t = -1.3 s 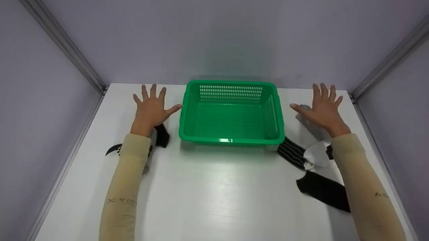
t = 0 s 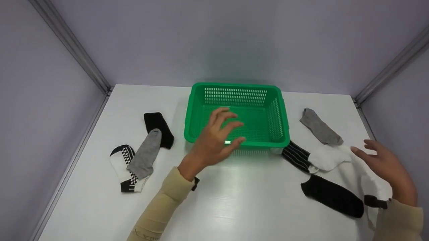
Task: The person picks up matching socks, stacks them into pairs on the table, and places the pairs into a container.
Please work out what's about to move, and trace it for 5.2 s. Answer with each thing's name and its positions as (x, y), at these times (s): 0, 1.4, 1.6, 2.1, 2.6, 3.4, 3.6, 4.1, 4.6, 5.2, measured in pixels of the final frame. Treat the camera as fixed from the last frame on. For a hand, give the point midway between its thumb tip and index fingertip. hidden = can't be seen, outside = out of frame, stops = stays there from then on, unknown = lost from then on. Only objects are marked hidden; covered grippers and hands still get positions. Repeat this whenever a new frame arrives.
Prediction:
black ankle sock: (332, 195) (327, 193) (326, 194) (323, 181) (303, 173) (254, 171) (249, 171) (239, 171) stops
left hand: (244, 132) (308, 185) (305, 189) (305, 178) (279, 170) (237, 164) (231, 164) (219, 165) (231, 165) (230, 168)
right hand: (356, 143) (346, 192) (344, 195) (339, 180) (319, 166) (270, 163) (265, 163) (260, 163) (252, 168) (254, 171)

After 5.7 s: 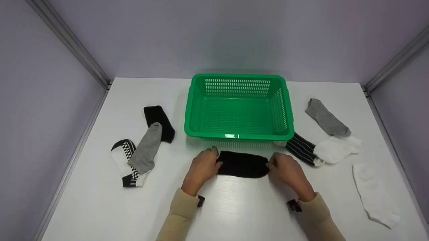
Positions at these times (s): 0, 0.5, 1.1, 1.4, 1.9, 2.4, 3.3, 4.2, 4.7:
left hand: (220, 159) (219, 159) (233, 162) (232, 160) (213, 151) (176, 133) (152, 108) (157, 118) (156, 114)
right hand: (269, 164) (272, 164) (258, 165) (259, 163) (240, 159) (201, 163) (173, 137) (176, 139) (174, 133)

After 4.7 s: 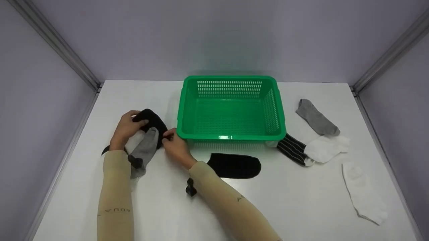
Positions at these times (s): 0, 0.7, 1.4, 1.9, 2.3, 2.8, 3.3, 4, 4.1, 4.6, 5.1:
black ankle sock: (153, 122) (154, 111) (207, 144) (232, 162) (234, 165) (238, 165) (237, 166) (237, 166) (237, 166) (237, 162) (239, 160)
left hand: (147, 116) (151, 108) (188, 134) (213, 157) (217, 160) (223, 160) (220, 170) (219, 168) (219, 169) (219, 164) (220, 151)
right hand: (166, 136) (163, 127) (228, 143) (257, 160) (254, 161) (256, 162) (256, 167) (258, 169) (259, 168) (260, 162) (265, 154)

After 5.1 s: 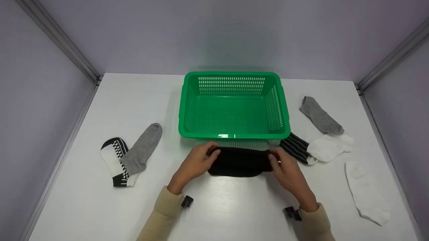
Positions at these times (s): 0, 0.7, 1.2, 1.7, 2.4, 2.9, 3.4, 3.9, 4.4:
black ankle sock: (241, 159) (244, 163) (242, 165) (247, 166) (251, 163) (251, 162) (243, 168) (243, 169) (236, 164)
left hand: (222, 149) (222, 151) (220, 153) (233, 162) (241, 162) (244, 154) (243, 155) (243, 156) (231, 147)
right hand: (268, 153) (269, 157) (268, 158) (267, 163) (266, 156) (258, 156) (250, 157) (256, 151) (249, 161)

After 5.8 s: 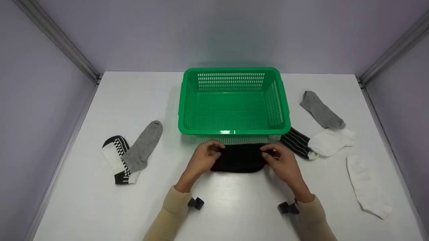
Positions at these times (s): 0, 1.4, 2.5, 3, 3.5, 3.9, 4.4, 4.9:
right hand: (261, 151) (260, 145) (260, 155) (256, 160) (257, 159) (264, 160) (262, 159) (259, 157)

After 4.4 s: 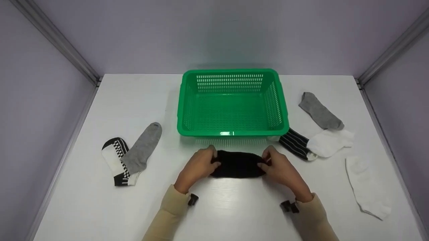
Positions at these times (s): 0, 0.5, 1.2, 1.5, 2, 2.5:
black ankle sock: (239, 166) (238, 164) (240, 157) (242, 151) (241, 135) (240, 114)
black ankle sock: (239, 164) (238, 162) (240, 155) (242, 148) (241, 133) (240, 112)
left hand: (219, 159) (219, 157) (215, 153) (219, 141) (216, 128) (214, 108)
right hand: (261, 160) (258, 158) (264, 148) (267, 143) (265, 130) (269, 110)

